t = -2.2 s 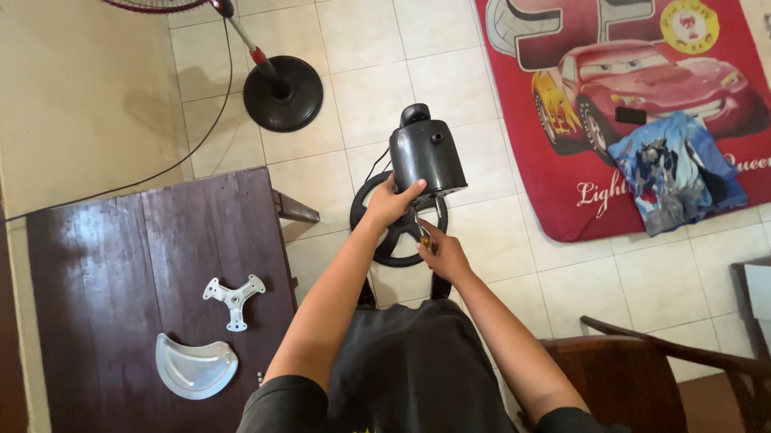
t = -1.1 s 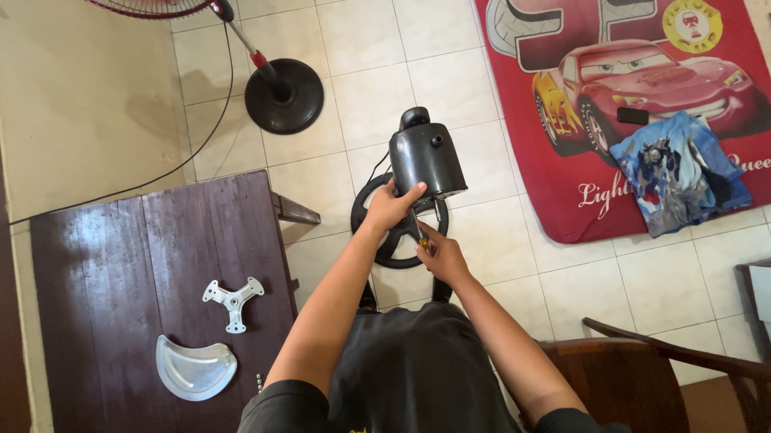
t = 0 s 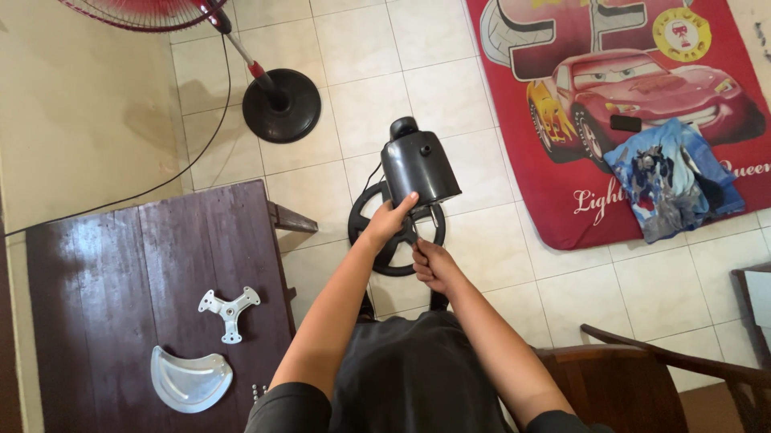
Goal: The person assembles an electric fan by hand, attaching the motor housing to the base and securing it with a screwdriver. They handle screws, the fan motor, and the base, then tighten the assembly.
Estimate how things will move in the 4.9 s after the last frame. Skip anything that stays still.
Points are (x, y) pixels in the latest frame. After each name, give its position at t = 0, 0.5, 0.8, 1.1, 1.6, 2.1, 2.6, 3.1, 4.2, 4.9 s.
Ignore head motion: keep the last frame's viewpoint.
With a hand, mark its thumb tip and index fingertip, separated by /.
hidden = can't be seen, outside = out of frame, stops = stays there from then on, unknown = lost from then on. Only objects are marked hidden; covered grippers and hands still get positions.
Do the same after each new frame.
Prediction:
yellow-handled screwdriver: (417, 247) (417, 241) (412, 242) (409, 239) (412, 242) (406, 262) (408, 266) (417, 264) stops
left hand: (416, 194)/(410, 209) (402, 189)/(398, 187) (404, 188)/(405, 188) (403, 188)/(404, 194) (397, 189)/(402, 191) (390, 198)/(395, 204) (392, 202)/(397, 208) (396, 200)/(402, 207) (396, 205)/(404, 211) (392, 224)/(401, 216)
right hand: (421, 239)/(417, 250) (418, 234)/(416, 247) (415, 236)/(414, 249) (412, 236)/(412, 251) (410, 243)/(416, 255) (406, 260)/(405, 265) (411, 264)/(408, 269) (416, 259)/(409, 269) (423, 259)/(412, 271) (423, 260)/(410, 268)

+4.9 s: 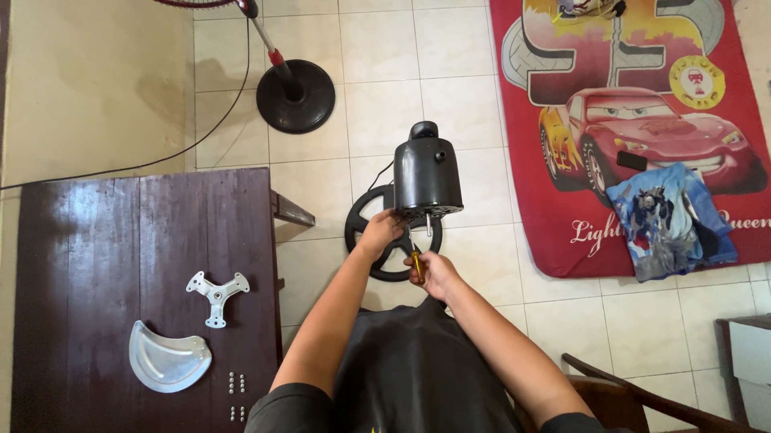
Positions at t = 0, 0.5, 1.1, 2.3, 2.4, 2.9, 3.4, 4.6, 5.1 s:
yellow-handled screwdriver: (414, 255) (414, 256) (419, 256) (412, 258) (413, 258) (420, 255) (436, 260) (245, 427) outside
small silver screw: hidden hidden hidden hidden hidden (406, 224) (413, 256) (267, 406) (203, 421)
left hand: (395, 217)/(404, 210) (401, 225)/(408, 214) (404, 222)/(411, 217) (403, 216)/(406, 217) (402, 217)/(406, 217) (409, 221)/(407, 222) (414, 263)/(409, 250) outside/(245, 423) outside
right hand: (420, 256)/(406, 263) (416, 254)/(410, 258) (420, 252)/(410, 259) (413, 254)/(407, 257) (411, 256)/(409, 258) (413, 261)/(424, 261) (429, 277)/(437, 274) outside outside

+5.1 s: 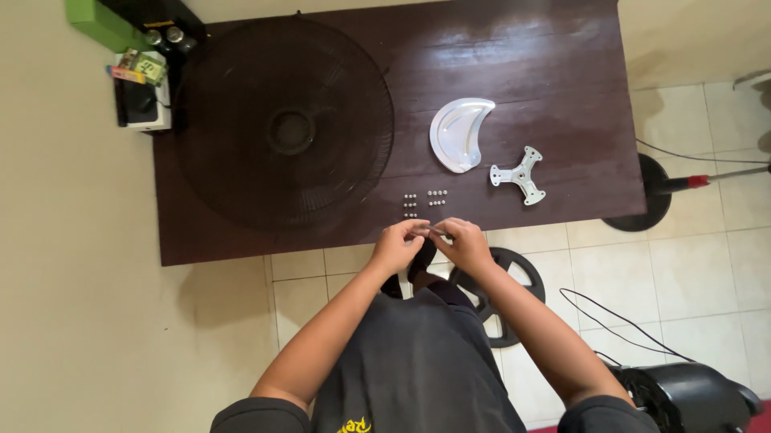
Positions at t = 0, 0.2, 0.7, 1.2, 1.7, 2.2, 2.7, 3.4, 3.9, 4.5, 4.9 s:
yellow-handled screwdriver: (443, 235) (442, 197) (435, 178) (439, 182) (487, 271) (524, 391) outside outside outside (570, 430) (566, 425)
black fan motor housing on stand: (690, 399) (690, 399) (690, 399) (690, 399) (690, 399) (690, 399) (632, 402) (637, 404) (638, 406) (641, 404) (647, 410)
small silver screw: (430, 231) (430, 223) (429, 205) (429, 189) (418, 207) stops
left hand: (421, 237)/(426, 222) (419, 221)/(414, 192) (408, 203)/(404, 149) (408, 206)/(402, 153) (451, 281)/(482, 244) (525, 382)/(544, 368) (598, 412)/(589, 417) (610, 414)/(597, 416) (612, 415)/(599, 418) (644, 418)/(606, 369) (653, 428)/(616, 392)
right hand: (434, 236)/(436, 230) (434, 203)/(438, 199) (431, 181)/(436, 180) (433, 187)/(438, 181) (475, 269)/(476, 269) (519, 396)/(515, 384) outside (576, 432)/(570, 429) (578, 432)/(571, 429) (571, 428)/(570, 418) (574, 427)/(564, 423)

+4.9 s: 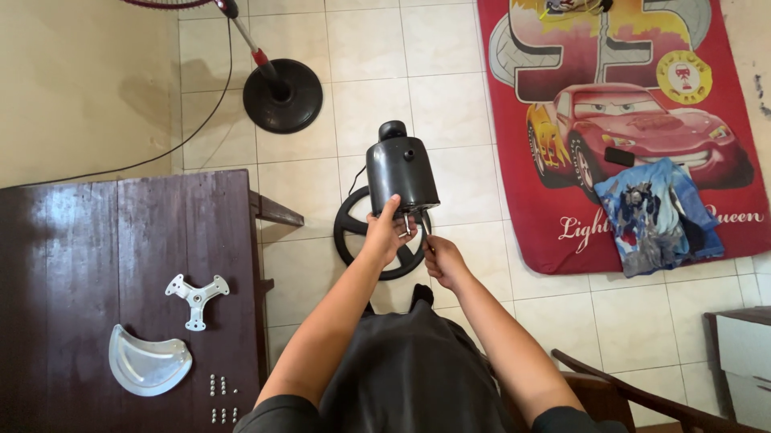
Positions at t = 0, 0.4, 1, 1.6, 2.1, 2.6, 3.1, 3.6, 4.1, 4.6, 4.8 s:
left hand: (397, 197)/(384, 210) (398, 198)/(386, 211) (394, 200)/(384, 213) (394, 201)/(385, 214) (396, 203)/(389, 215) (395, 202)/(390, 214) (396, 203)/(394, 214) (397, 204)/(397, 216) (395, 203)/(400, 214) (369, 207)/(405, 214) (372, 223)/(392, 222)
right hand: (431, 236)/(427, 248) (425, 235)/(425, 247) (429, 247)/(423, 254) (428, 254)/(422, 257) (427, 249)/(428, 254) (429, 252)/(434, 256) (434, 252)/(423, 257) (429, 252)/(440, 256) (432, 253)/(431, 257) (437, 251)/(425, 255) (438, 251)/(429, 254)

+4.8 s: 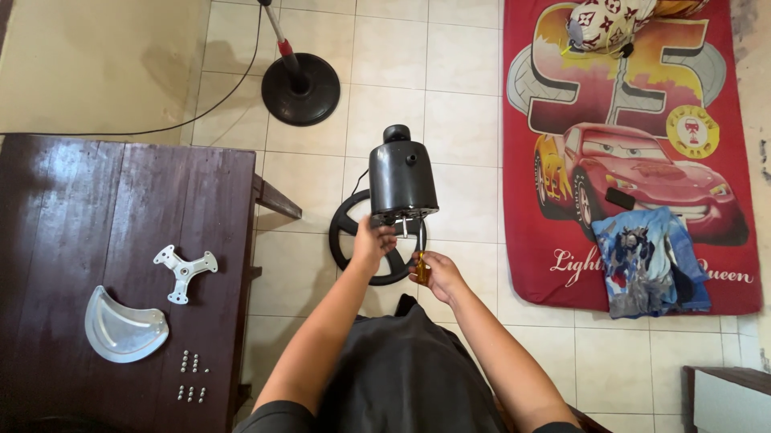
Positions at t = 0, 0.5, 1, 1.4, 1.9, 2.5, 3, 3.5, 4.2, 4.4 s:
yellow-handled screwdriver: (420, 260) (426, 257) (424, 263) (424, 261) (426, 261) (426, 264) (429, 268) (430, 278) (291, 360) (235, 400)
small silver screw: hidden hidden hidden hidden hidden hidden (420, 232) (403, 264) (300, 360) (252, 396)
left hand: (366, 216)/(386, 219) (417, 228)/(420, 222) (410, 221)/(417, 221) (413, 219)/(419, 220) (412, 219)/(420, 221) (414, 224)/(419, 222) (417, 229)/(418, 227) (399, 267)/(402, 265) (296, 369)/(301, 365) (244, 403)/(249, 399)
right hand: (425, 255)/(416, 256) (422, 258)/(427, 257) (426, 258)/(420, 261) (429, 258)/(420, 260) (427, 257)/(416, 263) (427, 256)/(416, 263) (425, 263)/(424, 268) (419, 287)/(427, 288) (285, 376)/(287, 372) (231, 417)/(232, 410)

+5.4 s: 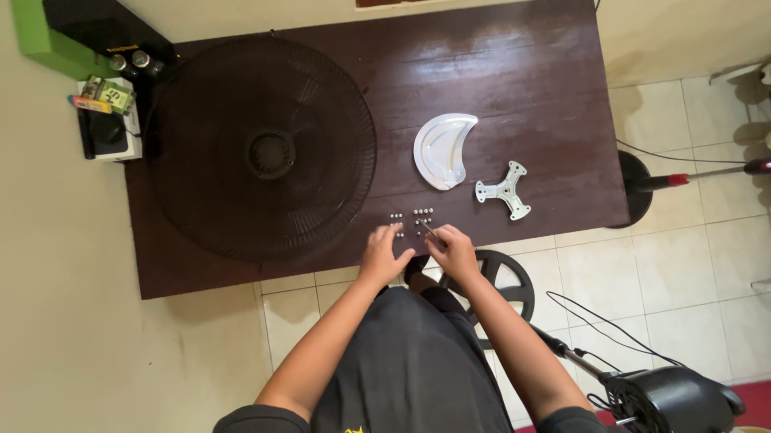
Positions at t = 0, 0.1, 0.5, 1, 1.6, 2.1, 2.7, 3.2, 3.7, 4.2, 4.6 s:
yellow-handled screwdriver: (436, 237) (434, 228) (432, 221) (428, 223) (483, 274) (570, 409) outside outside (584, 398) (480, 281) (454, 201)
small silver screw: (430, 271) (429, 261) (425, 225) (422, 226) (418, 238) stops
left hand: (411, 253)/(399, 226) (406, 258)/(386, 211) (394, 249)/(386, 198) (391, 251)/(387, 199) (417, 279)/(414, 240) (537, 387)/(563, 368) (635, 427)/(624, 405) outside/(652, 413) (582, 381)/(580, 380) (455, 259)/(449, 249) (426, 186)/(424, 178)
right hand: (429, 242)/(432, 237) (427, 235)/(431, 230) (426, 223)/(430, 221) (424, 224)/(427, 221) (474, 270)/(473, 275) (565, 399)/(553, 398) outside outside (580, 406)/(583, 394) (488, 295)/(492, 286) (466, 211)/(468, 203)

